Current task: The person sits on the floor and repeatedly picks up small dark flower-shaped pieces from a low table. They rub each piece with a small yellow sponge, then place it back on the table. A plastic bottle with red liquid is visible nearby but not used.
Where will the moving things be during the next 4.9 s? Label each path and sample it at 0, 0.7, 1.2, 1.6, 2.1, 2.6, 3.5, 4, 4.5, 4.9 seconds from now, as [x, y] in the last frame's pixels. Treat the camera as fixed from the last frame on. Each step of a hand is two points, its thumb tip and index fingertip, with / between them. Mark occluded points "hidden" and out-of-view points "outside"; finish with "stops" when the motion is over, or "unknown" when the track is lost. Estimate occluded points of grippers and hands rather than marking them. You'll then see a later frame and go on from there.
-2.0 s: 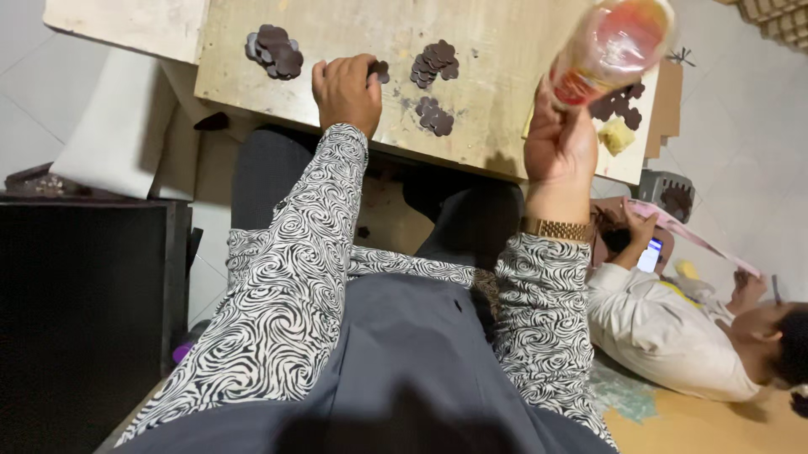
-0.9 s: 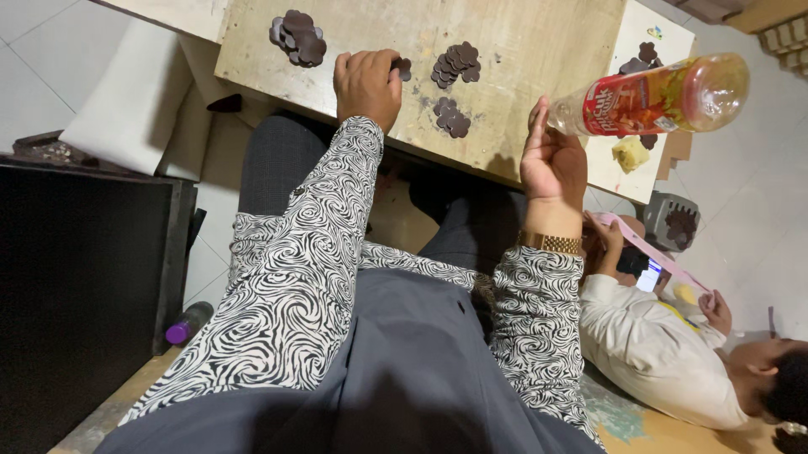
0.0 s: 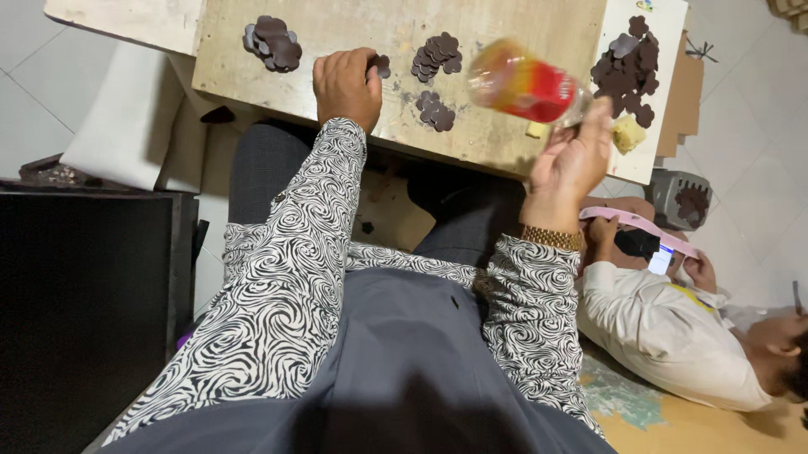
plastic bottle with red label and yellow cap: [530, 86] [542, 116] [548, 113] [557, 107] stops
small folded yellow sponge: hidden [599, 104] [603, 94] [632, 113] [617, 127] [595, 101] [503, 140] [529, 138] [531, 147] [516, 149]
dark flower-shaped piece: [381, 67] [395, 75] [411, 80] [416, 78] [440, 98] [447, 107] [475, 129] [495, 144] [489, 139] [483, 138]
left hand: [375, 64]/[372, 49] [393, 72]/[389, 59] [410, 75]/[407, 61] [417, 69]/[414, 51] [439, 86]/[435, 81] [443, 97]/[440, 92] [497, 146]/[513, 140] [484, 146]/[498, 131] [475, 145]/[489, 125] [466, 143]/[478, 118]
right hand: [606, 103]/[602, 92] [588, 107]/[608, 83] [598, 104]/[612, 76] [626, 115]/[659, 98] [617, 124]/[628, 117] [593, 100]/[595, 85] [521, 154]/[519, 132] [539, 153]/[543, 132] [539, 162]/[544, 142] [524, 156]/[525, 142]

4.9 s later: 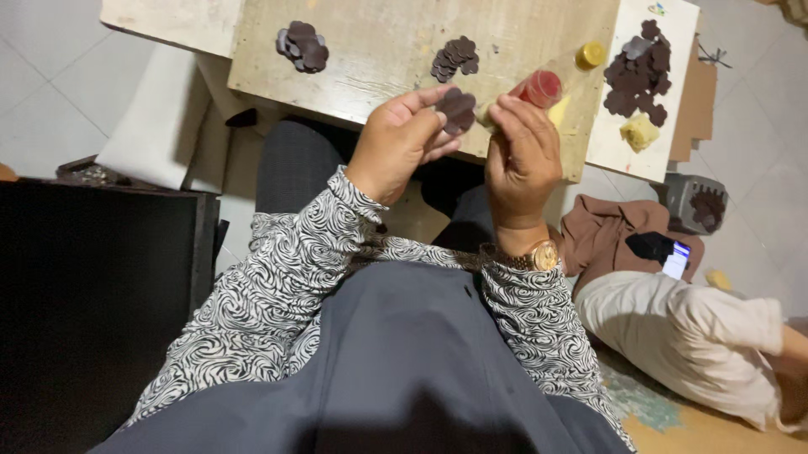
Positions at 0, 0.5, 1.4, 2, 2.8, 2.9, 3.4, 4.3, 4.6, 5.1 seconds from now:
small folded yellow sponge: [487, 116] [486, 117] [493, 119] [496, 116] [449, 130] [469, 124] [501, 121] [473, 125] [477, 128] [475, 136]
dark flower-shaped piece: [456, 111] [453, 109] [455, 123] [458, 120] [454, 112] [450, 123] [446, 119] [449, 132] [449, 136] [443, 123]
left hand: [437, 115]/[451, 90] [436, 117]/[451, 95] [436, 131]/[442, 101] [446, 128]/[464, 118] [445, 126]/[463, 114] [438, 129]/[458, 114] [428, 117]/[445, 108] [438, 136]/[438, 91] [433, 140]/[430, 92] [422, 128]/[418, 89]
right hand: [497, 125]/[495, 106] [498, 128]/[494, 106] [500, 132]/[502, 104] [492, 122]/[502, 100] [460, 144]/[461, 117] [469, 137]/[471, 110] [501, 132]/[510, 106] [477, 144]/[475, 118] [485, 137]/[481, 109] [478, 147]/[477, 124]

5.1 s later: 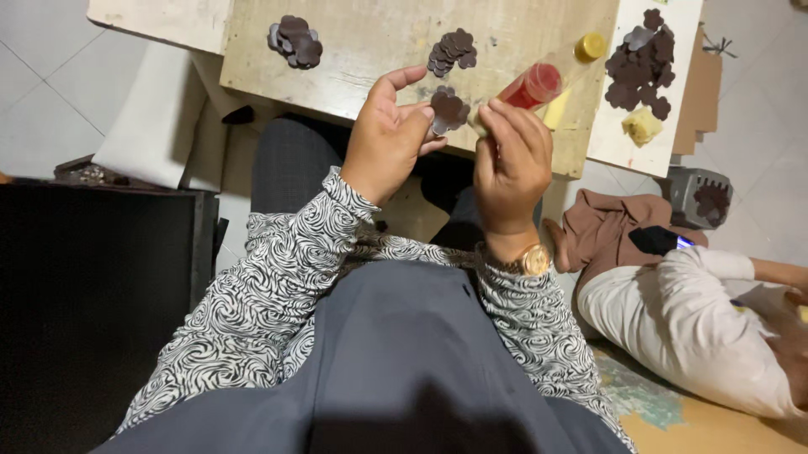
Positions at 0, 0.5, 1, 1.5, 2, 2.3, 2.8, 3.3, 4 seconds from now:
small folded yellow sponge: [480, 121] [468, 127] [475, 124] [463, 129] [463, 133] [473, 130] [466, 124] [474, 121] [460, 135]
dark flower-shaped piece: [447, 110] [445, 112] [443, 112] [444, 120] [448, 142] [448, 120] [448, 129] [451, 132] [442, 119]
left hand: [426, 115]/[421, 76] [428, 112]/[422, 72] [425, 114]/[421, 78] [430, 117]/[432, 82] [435, 132]/[426, 63] [444, 131]/[460, 117] [436, 135]/[454, 122] [443, 136]/[463, 125] [424, 117]/[445, 115]
right hand: [483, 133]/[483, 108] [472, 133]/[472, 118] [484, 139]/[482, 115] [477, 140]/[469, 117] [466, 141]/[469, 123] [473, 135]/[481, 111] [472, 127]/[466, 109] [478, 125]/[470, 101] [464, 140]/[465, 127]

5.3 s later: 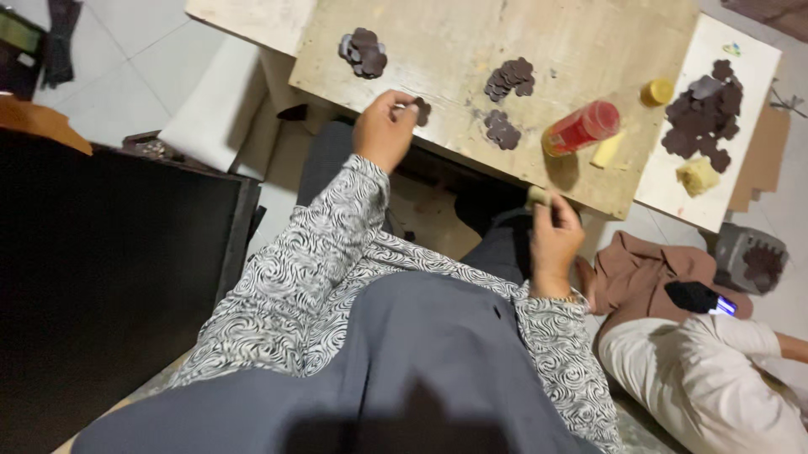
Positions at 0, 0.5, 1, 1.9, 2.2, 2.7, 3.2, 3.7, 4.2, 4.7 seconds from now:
small folded yellow sponge: [538, 197] [514, 199] [513, 197] [521, 205] [516, 211] [477, 153] [447, 140] [439, 151] [417, 176] [439, 165]
dark flower-shaped piece: hidden hidden hidden [479, 127] [457, 134] [443, 137] [424, 142] [427, 144] [433, 142] [438, 141]
pile of dark flower-shaped pieces: [362, 53] [356, 68] [366, 53] [364, 61] stops
left hand: [415, 108]/[412, 105] [385, 79]/[342, 34] [418, 90]/[394, 31] [477, 137]/[489, 110] [461, 137]/[462, 125] [435, 141]/[451, 137] [414, 147]/[436, 131] [414, 145]/[441, 138] [424, 144]/[449, 148] [427, 149]/[451, 150]
right hand: [540, 198]/[545, 186] [517, 200]/[523, 186] [516, 198]/[522, 183] [521, 206]/[528, 190] [518, 210]/[525, 195] [483, 167]/[492, 138] [460, 149]/[454, 122] [449, 170]/[445, 147] [436, 177]/[428, 170] [455, 171]/[448, 153]

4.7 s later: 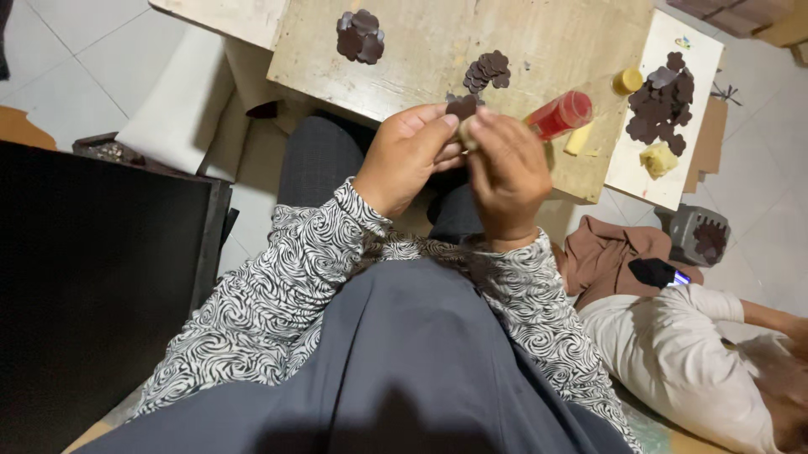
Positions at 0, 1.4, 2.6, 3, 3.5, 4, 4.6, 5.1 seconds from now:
small folded yellow sponge: [468, 132] [488, 138] [456, 137] [444, 151] [479, 139] [496, 138] [481, 135] [483, 138]
dark flower-shaped piece: [461, 110] [470, 124] [452, 125] [452, 117] [456, 127] [448, 130] [449, 134] [459, 142]
left hand: [450, 119]/[473, 119] [464, 140]/[478, 125] [443, 136]/[467, 122] [439, 124]/[460, 112] [436, 127]/[459, 116] [439, 123]/[448, 110] [440, 129]/[448, 108] [447, 139]/[454, 104]
right hand: [482, 139]/[481, 118] [492, 144]/[492, 128] [468, 152]/[466, 127] [455, 159]/[454, 146] [479, 150]/[483, 123] [494, 155]/[505, 124] [488, 152]/[489, 126] [487, 151]/[490, 127]

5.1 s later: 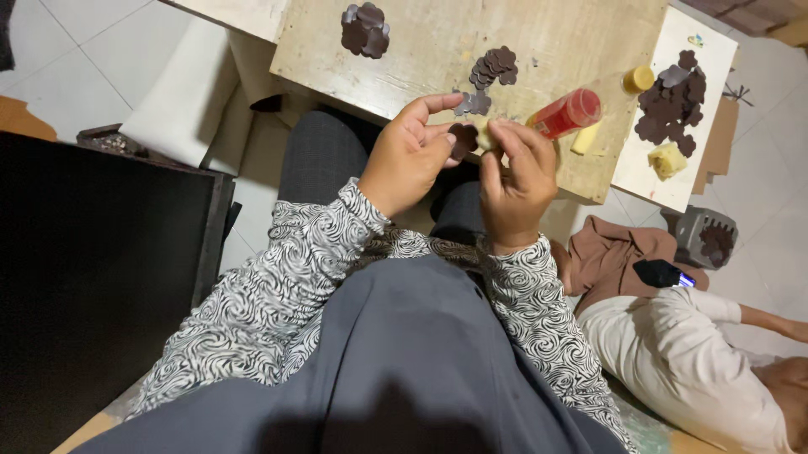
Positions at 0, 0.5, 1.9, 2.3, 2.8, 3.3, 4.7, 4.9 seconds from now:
small folded yellow sponge: [487, 136] [471, 132] [457, 138] [462, 136] [454, 132] [456, 125] [440, 148] [475, 131]
dark flower-shaped piece: [462, 140] [455, 138] [450, 136] [453, 136] hidden hidden [436, 114] [442, 112]
left hand: [450, 137]/[458, 101] [450, 131]/[460, 105] [445, 133]/[456, 114] [449, 129]/[458, 110] [452, 131]/[460, 94] [450, 130]/[449, 74] [425, 110]/[420, 57] [421, 118]/[410, 68]
right hand: [491, 149]/[494, 125] [481, 153]/[483, 126] [466, 154]/[463, 130] [474, 151]/[472, 127] [467, 149]/[466, 126] [477, 144]/[478, 116] [444, 151]/[445, 133] [479, 147]/[482, 126]

